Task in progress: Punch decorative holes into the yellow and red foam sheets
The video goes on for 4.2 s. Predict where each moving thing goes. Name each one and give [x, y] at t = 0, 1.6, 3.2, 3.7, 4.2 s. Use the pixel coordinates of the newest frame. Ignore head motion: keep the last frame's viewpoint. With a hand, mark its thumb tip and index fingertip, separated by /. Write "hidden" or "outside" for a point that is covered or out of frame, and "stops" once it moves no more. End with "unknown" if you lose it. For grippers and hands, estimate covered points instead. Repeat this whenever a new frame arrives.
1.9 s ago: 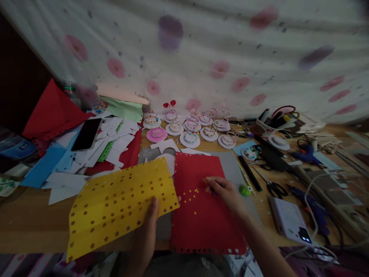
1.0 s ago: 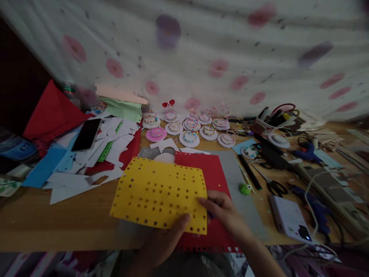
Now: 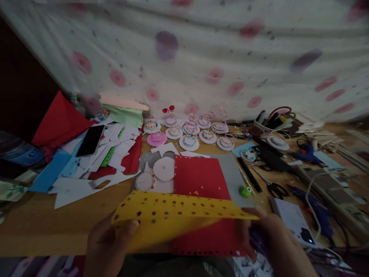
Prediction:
yellow sheet with star holes: [179, 213] [205, 231] [212, 219] [196, 183] [221, 195]
small purple craft punch: hidden [282, 246] hidden [294, 240] hidden
left hand: [139, 214]/[136, 209] [158, 225]/[161, 214] [148, 203]/[161, 197] [165, 201]/[163, 196] [191, 215]/[190, 210]

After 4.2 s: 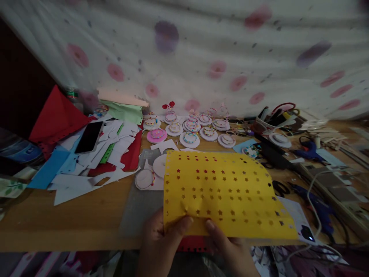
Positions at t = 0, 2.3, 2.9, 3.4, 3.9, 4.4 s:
yellow sheet with star holes: [222, 193] [198, 204] [179, 197] [196, 195] [204, 186] [216, 193]
left hand: [190, 214]/[189, 208] [175, 225]/[172, 218] [166, 221]/[159, 220] [165, 229]/[166, 239] [170, 211]/[166, 217] [198, 234]/[190, 222]

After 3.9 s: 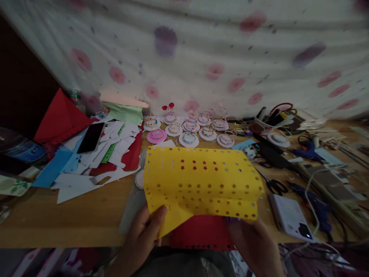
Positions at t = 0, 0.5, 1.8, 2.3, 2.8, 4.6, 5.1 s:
yellow sheet with star holes: [201, 183] [213, 189] [186, 165] [198, 170] [198, 174] [170, 163] [169, 165]
small purple craft punch: hidden hidden [197, 212] [198, 214] [195, 215] [195, 191] [202, 190]
left hand: [168, 205]/[165, 212] [195, 229]/[187, 218] [181, 205]/[181, 211] [188, 216]/[189, 210] [187, 211]/[190, 212] [162, 180]/[163, 174] [159, 181]/[161, 176]

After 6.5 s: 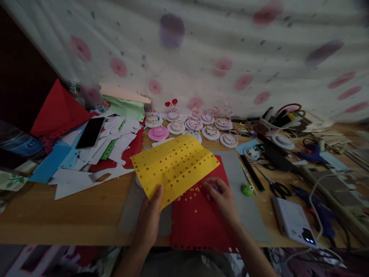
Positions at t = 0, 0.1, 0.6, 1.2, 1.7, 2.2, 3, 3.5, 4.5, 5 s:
yellow sheet with star holes: [175, 167] [175, 167] [185, 166] [185, 165] [187, 165] [193, 165] [188, 167] [154, 162] stops
small purple craft punch: [215, 188] [208, 195] [196, 212] [198, 209] [196, 209] [196, 208] [193, 204] [196, 195] [205, 190] [208, 191]
left hand: [161, 184]/[164, 178] [163, 185]/[170, 185] [182, 199]/[178, 218] [188, 207]/[186, 233] [188, 204]/[181, 244] [191, 206]/[193, 229] [188, 195]/[187, 188] [164, 183]/[173, 179] [166, 187]/[175, 183] [163, 186]/[176, 185]
right hand: [204, 182]/[205, 182] [205, 186]/[203, 186] [191, 226]/[191, 202] [197, 215]/[193, 202] [198, 208]/[193, 203] [199, 208]/[193, 202] [192, 205]/[188, 196] [194, 198]/[191, 190] [197, 190]/[195, 189] [195, 189]/[194, 187]

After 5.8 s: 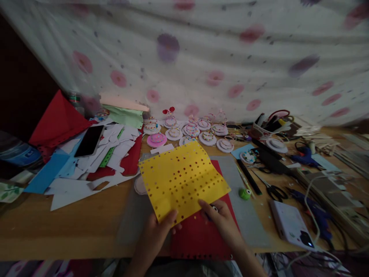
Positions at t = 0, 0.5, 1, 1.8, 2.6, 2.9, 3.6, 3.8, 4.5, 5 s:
yellow sheet with star holes: [183, 181] [181, 182] [180, 182] [179, 180] [176, 188] [177, 186] [178, 185] [179, 186] [181, 186] [183, 183]
small purple craft punch: [213, 209] [198, 219] [191, 219] [196, 218] [192, 220] [192, 220] [196, 218] [197, 219] [197, 220] [198, 216]
left hand: [179, 209]/[178, 215] [177, 207]/[175, 212] [177, 209]/[174, 214] [179, 212]/[176, 211] [174, 214]/[170, 223] [175, 213]/[171, 222] [178, 214]/[175, 219] [179, 214]/[174, 221] [178, 213]/[176, 222] [184, 220]/[185, 225]
right hand: [198, 199]/[207, 223] [202, 217]/[196, 205] [193, 219]/[192, 214] [194, 215]/[192, 216] [194, 213]/[189, 221] [192, 215]/[189, 223] [198, 213]/[192, 216] [198, 213]/[193, 214] [201, 216]/[196, 214] [200, 213]/[197, 219]

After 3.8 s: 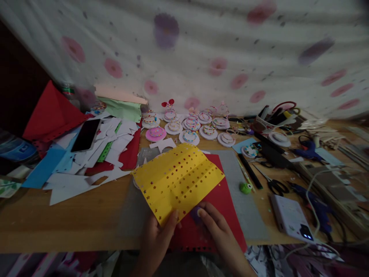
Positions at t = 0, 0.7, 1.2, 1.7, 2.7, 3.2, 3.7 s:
yellow sheet with star holes: [178, 182] [180, 181] [183, 178] [183, 181] [185, 183] [187, 179] [189, 176]
small purple craft punch: [197, 214] [197, 215] [198, 211] [197, 212] [200, 215] [191, 206] [195, 202]
left hand: [178, 209]/[174, 215] [178, 208]/[175, 217] [183, 215]/[184, 219] [184, 216]/[183, 227] [191, 248]/[188, 214] [194, 204]/[193, 202] [189, 194]/[186, 190]
right hand: [198, 208]/[192, 209] [202, 212]/[196, 209] [200, 208]/[197, 214] [199, 212]/[197, 210] [201, 214]/[196, 218] [191, 207]/[187, 206] [195, 202]/[193, 207]

